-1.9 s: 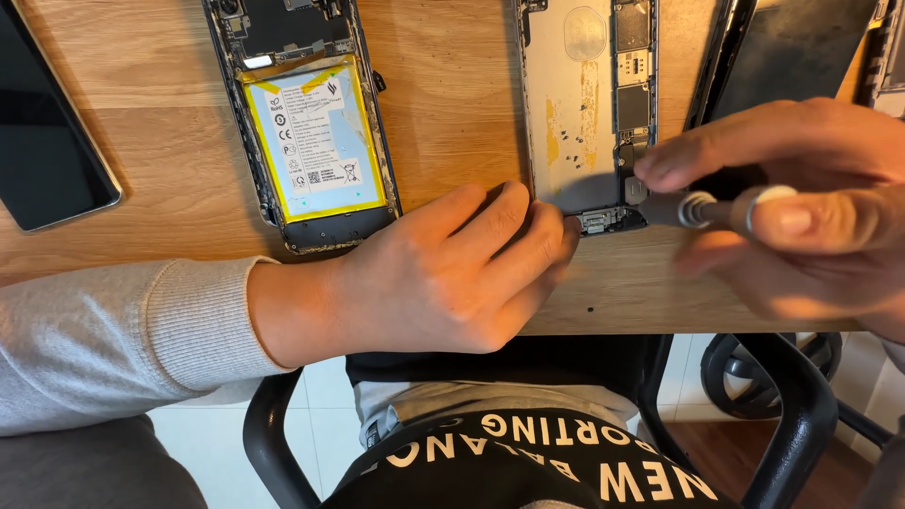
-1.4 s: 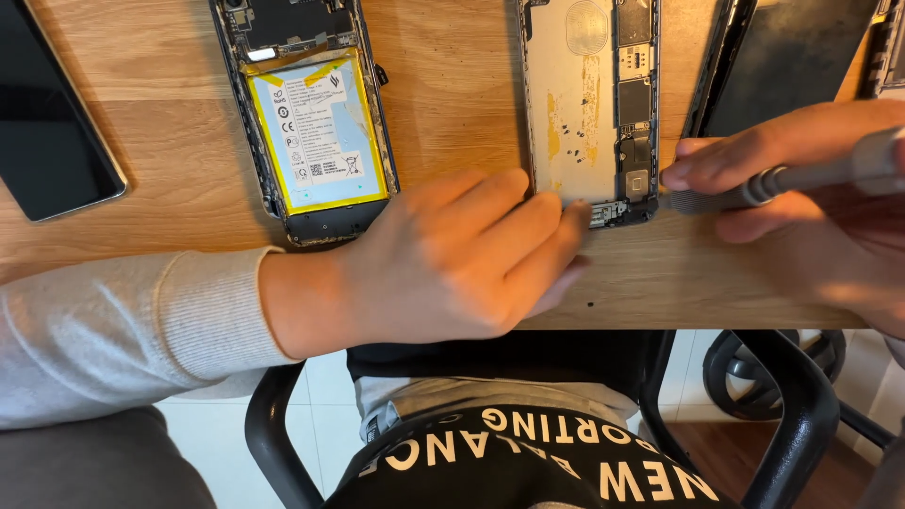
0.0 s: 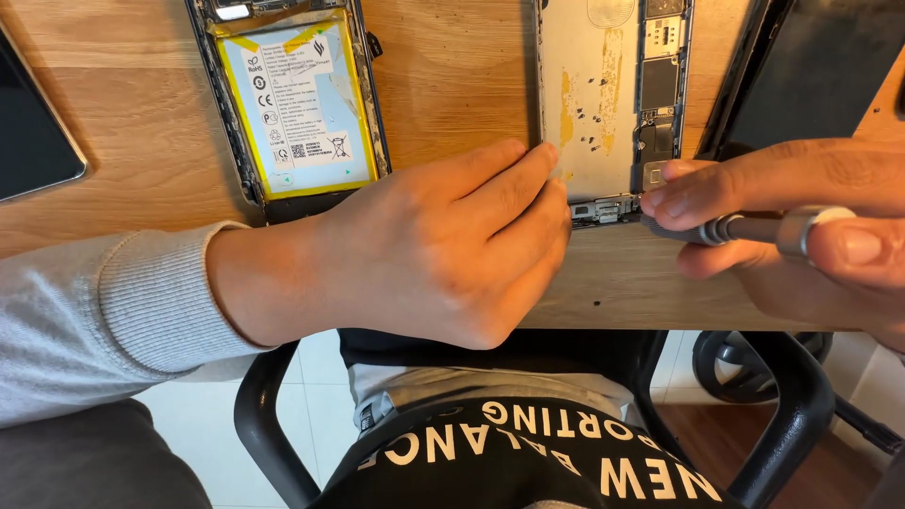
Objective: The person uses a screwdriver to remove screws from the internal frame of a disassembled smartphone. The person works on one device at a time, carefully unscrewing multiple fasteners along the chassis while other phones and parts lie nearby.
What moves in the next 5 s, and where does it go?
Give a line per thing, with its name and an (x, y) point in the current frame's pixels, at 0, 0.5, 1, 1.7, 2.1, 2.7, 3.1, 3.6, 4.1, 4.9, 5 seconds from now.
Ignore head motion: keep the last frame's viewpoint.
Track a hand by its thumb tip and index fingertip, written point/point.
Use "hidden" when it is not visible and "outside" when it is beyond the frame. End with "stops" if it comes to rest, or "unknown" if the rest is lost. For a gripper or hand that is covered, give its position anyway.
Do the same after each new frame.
gray metal precision screwdriver: (738, 228) (735, 229) (723, 233) (729, 235) (721, 229) (716, 236) (722, 227) (719, 210) (727, 207) (726, 244) (712, 254)
left hand: (563, 230)/(542, 215) (574, 233)/(550, 211) (576, 244)/(556, 210) (570, 241)/(556, 218) (581, 246)/(554, 215) (580, 240)/(548, 224) (579, 243)/(551, 223) (579, 238)/(540, 229) (580, 232)/(535, 230) stops
right hand: (804, 226)/(682, 220) (802, 237)/(715, 198) (794, 249)/(699, 202) (799, 245)/(686, 218) (770, 263)/(697, 215) (781, 260)/(694, 198) (788, 245)/(671, 214) (776, 214)/(668, 197) (791, 197)/(675, 201) (786, 289)/(662, 234) (753, 307)/(690, 215)

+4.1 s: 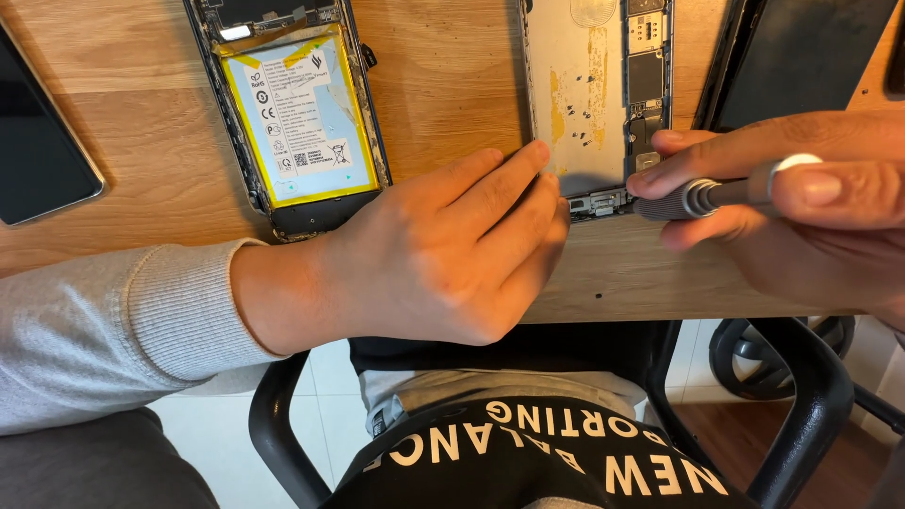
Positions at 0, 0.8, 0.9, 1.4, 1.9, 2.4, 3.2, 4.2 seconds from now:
gray metal precision screwdriver: (718, 195) (717, 229) (704, 240) (704, 234) (723, 203) stops
left hand: (572, 224)/(530, 225) (562, 224)/(550, 212) (566, 225)/(546, 217) (572, 222)/(544, 218) (575, 219)/(536, 220) stops
right hand: (779, 182)/(669, 192) (775, 269)/(655, 224) (746, 290)/(680, 203) (768, 251)/(641, 207) (774, 190)/(650, 201) (776, 184)/(654, 197) (777, 188)/(653, 201) (776, 197)/(646, 199)

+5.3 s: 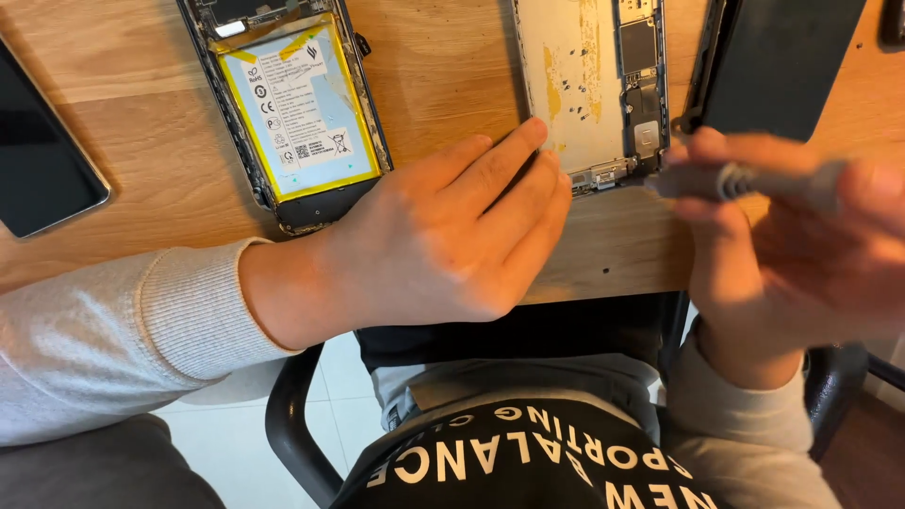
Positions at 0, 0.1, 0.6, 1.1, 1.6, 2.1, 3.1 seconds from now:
gray metal precision screwdriver: (747, 181) (736, 212) (732, 232) (733, 225) (733, 225) (730, 224) (729, 217)
right hand: (694, 183)/(758, 161) (705, 207)/(777, 198) (716, 225)/(811, 220) (712, 205)/(751, 218) (713, 207)/(733, 229) (707, 209)/(798, 218) (715, 196)/(745, 210)

